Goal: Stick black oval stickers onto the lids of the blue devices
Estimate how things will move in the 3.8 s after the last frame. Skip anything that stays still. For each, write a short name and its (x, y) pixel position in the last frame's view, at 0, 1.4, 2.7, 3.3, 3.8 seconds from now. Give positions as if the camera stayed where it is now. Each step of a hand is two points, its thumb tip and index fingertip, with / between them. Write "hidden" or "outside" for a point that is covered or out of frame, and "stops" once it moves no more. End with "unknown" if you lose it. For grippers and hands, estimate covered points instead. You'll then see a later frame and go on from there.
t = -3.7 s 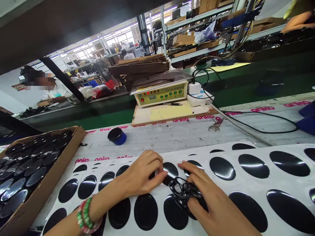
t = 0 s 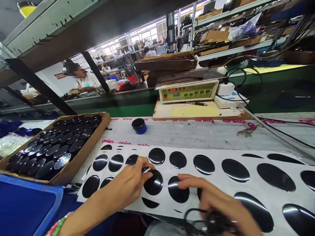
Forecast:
bunch of black ring offcuts: hidden (170, 220) (162, 212) (162, 214) (193, 180)
white sheet of black oval stickers: (197, 180) (206, 184) (226, 182) (220, 185) (220, 185)
left hand: (148, 173)/(150, 169) (145, 195)/(143, 200) (140, 162)/(147, 170) (137, 172)/(131, 177) (120, 174)/(109, 163)

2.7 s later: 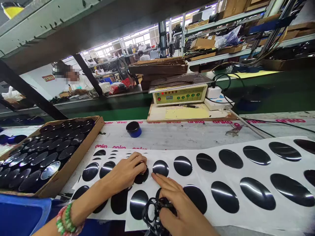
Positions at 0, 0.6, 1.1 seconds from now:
bunch of black ring offcuts: (157, 215) (158, 217) (187, 180)
left hand: (135, 166)/(142, 173) (132, 175)/(126, 182) (114, 179)/(102, 168)
right hand: (165, 210)/(156, 210) (163, 209)/(159, 211) (183, 179)/(173, 172)

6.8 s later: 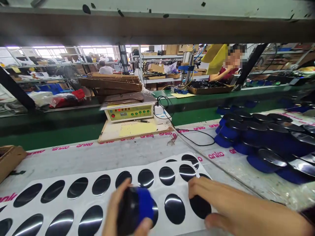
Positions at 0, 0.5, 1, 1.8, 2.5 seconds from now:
blue device with black lid: hidden (161, 206) (169, 214) (172, 214) (172, 216)
black oval sticker: hidden hidden (198, 212) (164, 211) (162, 211)

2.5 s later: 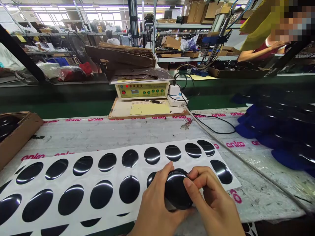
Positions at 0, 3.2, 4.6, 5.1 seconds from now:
blue device with black lid: (178, 190) (73, 97) stops
black charging cable: (213, 130) hidden hidden (202, 130)

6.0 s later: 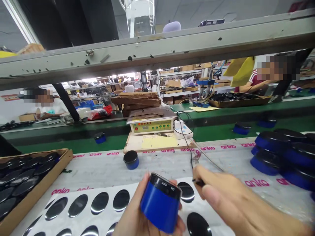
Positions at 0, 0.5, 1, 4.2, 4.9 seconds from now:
blue device with black lid: (161, 202) (157, 222) (157, 214) (156, 166) (144, 158)
blue device with black lid: (241, 128) (241, 128) (241, 128) (241, 128) (193, 132)
black charging cable: (191, 157) (190, 173) (192, 170) hidden (217, 172)
left hand: (155, 170)/(180, 184) (141, 192)/(159, 185) (140, 184)/(163, 184) (160, 176)/(159, 154) (152, 157)/(162, 157)
right hand: (198, 196)/(197, 205) (196, 225)/(192, 231) (192, 225)/(180, 221) unknown

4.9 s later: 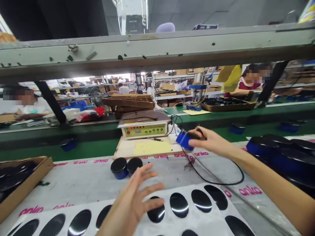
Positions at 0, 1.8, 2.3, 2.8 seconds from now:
blue device with black lid: (187, 140) hidden hidden (193, 184)

